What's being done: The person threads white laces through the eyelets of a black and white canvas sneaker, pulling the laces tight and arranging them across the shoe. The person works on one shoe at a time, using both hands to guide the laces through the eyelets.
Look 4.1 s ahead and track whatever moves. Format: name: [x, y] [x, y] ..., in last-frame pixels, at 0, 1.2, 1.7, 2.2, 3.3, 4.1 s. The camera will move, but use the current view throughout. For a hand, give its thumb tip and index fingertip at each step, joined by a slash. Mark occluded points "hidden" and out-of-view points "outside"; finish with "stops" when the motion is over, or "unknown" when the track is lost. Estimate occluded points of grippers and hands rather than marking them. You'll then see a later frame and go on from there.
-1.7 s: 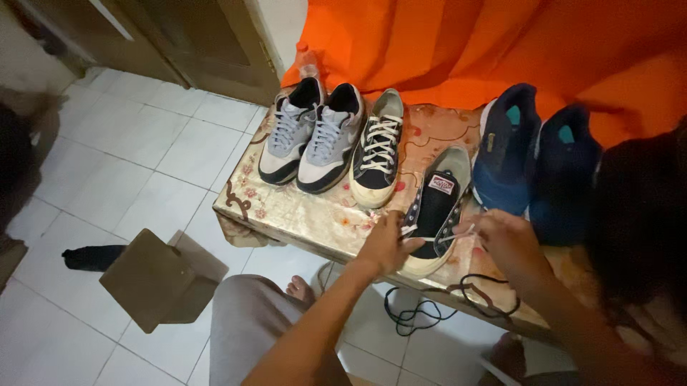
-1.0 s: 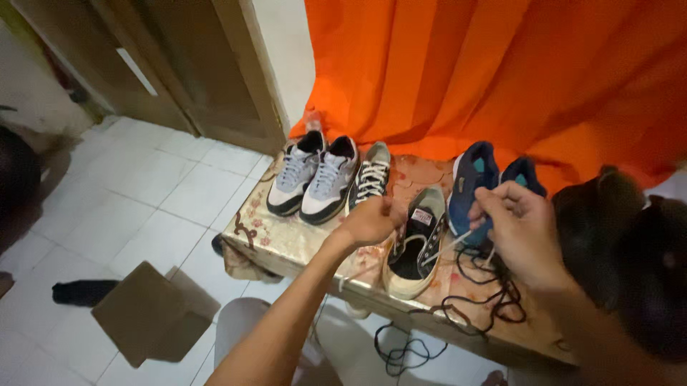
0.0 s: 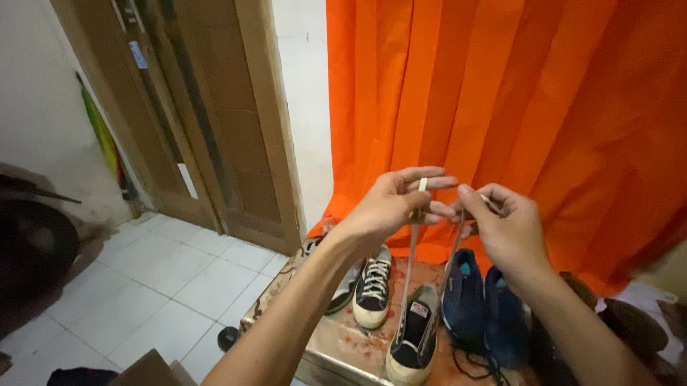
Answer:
black and white canvas sneaker with red tongue label: [414, 335] [414, 335] [414, 335] [414, 335] [421, 330] [403, 323]
white shoelace: [429, 268] [430, 251] [429, 242] [432, 222] [410, 320] [400, 322]
left hand: [429, 193]/[443, 173] [438, 171]/[440, 168] [431, 160]/[434, 157] [438, 149]/[440, 146] [406, 303]/[398, 297] [397, 311]/[391, 316]
right hand: [466, 188]/[458, 205] [455, 170]/[449, 173] [444, 159]/[440, 165] [454, 148]/[445, 153] [415, 305]/[417, 307] [404, 315]/[403, 313]

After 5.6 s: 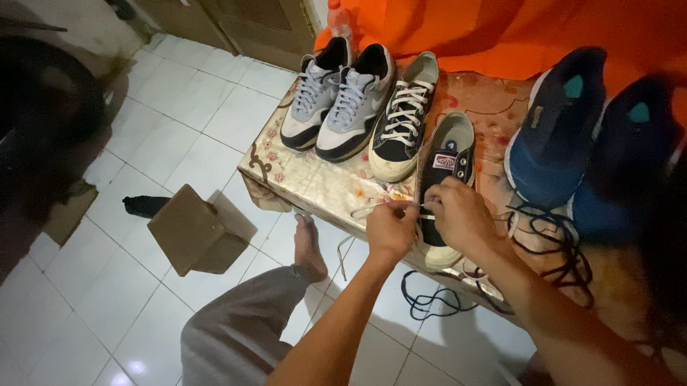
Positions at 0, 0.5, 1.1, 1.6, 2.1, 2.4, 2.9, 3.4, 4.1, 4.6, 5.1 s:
white shoelace: [425, 218] [423, 217] [423, 217] [416, 217] [409, 217] [417, 218] [418, 210] [406, 217] [397, 211] [389, 216] [380, 218]
left hand: [413, 206]/[412, 206] [414, 204]/[410, 201] [413, 206]/[412, 204] [349, 190]/[357, 189] [313, 196]/[299, 191] [410, 208]/[405, 189] [400, 199]/[396, 196] [329, 167]/[309, 161] [344, 211]/[352, 200] [231, 203]/[234, 193] [233, 224]/[219, 216]
right hand: [429, 205]/[429, 202] [425, 207]/[425, 203] [428, 205]/[425, 196] [427, 217]/[427, 197] [428, 212]/[429, 201] [427, 214]/[431, 201] [425, 216]/[430, 201] [431, 218]/[436, 200] [448, 226]/[441, 208] [448, 214]/[453, 209] [446, 217]/[453, 208]

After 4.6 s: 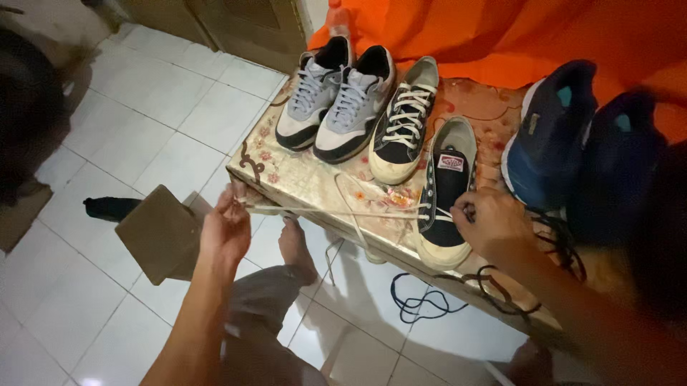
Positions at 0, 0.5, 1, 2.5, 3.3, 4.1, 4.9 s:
white shoelace: [395, 216] [383, 218] [371, 225] [437, 223] [475, 210] [515, 208] [463, 220]
left hand: [228, 199]/[231, 189] [226, 222]/[209, 213] [159, 250]/[171, 246] [459, 218]/[455, 217] [463, 216]/[463, 192] [476, 205]/[479, 197] [435, 230]/[423, 211]
right hand: [456, 214]/[460, 209] [454, 217]/[459, 208] [454, 213]/[458, 203] [470, 216]/[464, 216] [545, 187]/[534, 190] [563, 155]/[548, 178] [510, 207]/[502, 201]

